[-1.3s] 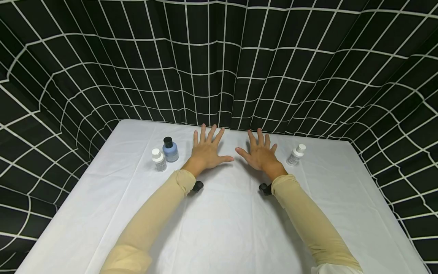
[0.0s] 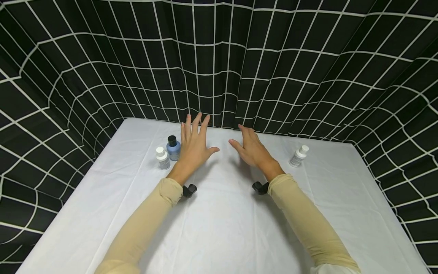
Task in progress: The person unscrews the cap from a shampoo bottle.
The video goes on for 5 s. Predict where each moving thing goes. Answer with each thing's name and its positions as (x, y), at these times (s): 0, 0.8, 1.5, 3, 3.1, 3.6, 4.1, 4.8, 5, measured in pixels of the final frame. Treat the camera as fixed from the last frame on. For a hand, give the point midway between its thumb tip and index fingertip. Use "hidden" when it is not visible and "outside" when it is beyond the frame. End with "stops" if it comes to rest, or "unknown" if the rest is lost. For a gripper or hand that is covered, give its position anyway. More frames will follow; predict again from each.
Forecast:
blue shampoo bottle: (174, 151) hidden hidden (182, 146) (182, 146) (182, 145) (191, 145) (210, 148) (215, 149)
black bottle cap: (172, 140) hidden hidden (183, 136) (183, 136) (184, 137) (194, 137) (215, 139) (219, 140)
left hand: (218, 133) (195, 126) (184, 132) (182, 134) (182, 135) (188, 139) (198, 141) (219, 145) (224, 147)
right hand: (239, 132) (218, 129) (199, 129) (185, 136) (186, 136) (186, 138) (197, 136) (218, 138) (222, 139)

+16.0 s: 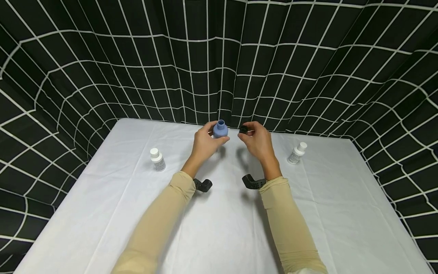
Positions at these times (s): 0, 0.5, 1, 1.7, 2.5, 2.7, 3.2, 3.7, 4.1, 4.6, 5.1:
black bottle cap: (244, 129) (239, 136) (240, 141) (239, 142) stops
left hand: (228, 129) (231, 130) (231, 135) (231, 134) (212, 120) (198, 122) (170, 126) (159, 135) (160, 146) (166, 162) (172, 164)
right hand: (246, 130) (243, 135) (243, 141) (243, 143) (243, 130) (238, 129) (218, 130) (198, 135) (176, 142) (159, 149) (164, 153)

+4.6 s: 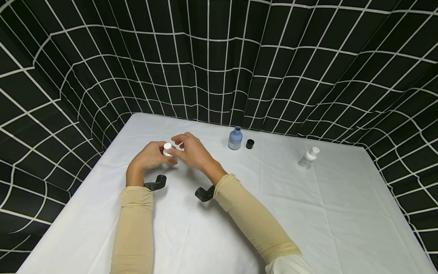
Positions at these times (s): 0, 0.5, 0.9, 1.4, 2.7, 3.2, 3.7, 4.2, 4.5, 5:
small white bottle: (169, 155) (176, 154) (185, 147) (206, 146) (239, 142) (236, 146) (235, 149) stops
white bottle cap: (168, 147) (176, 147) (188, 142) (211, 142) (247, 136) (244, 138) stops
left hand: (179, 158) (185, 160) (197, 150) (216, 146) (249, 142) (248, 147) (247, 150) (247, 149) (246, 150) (244, 150)
right hand: (174, 145) (178, 149) (190, 143) (214, 143) (247, 136) (246, 140) (244, 142) (242, 137) (241, 136) (239, 138)

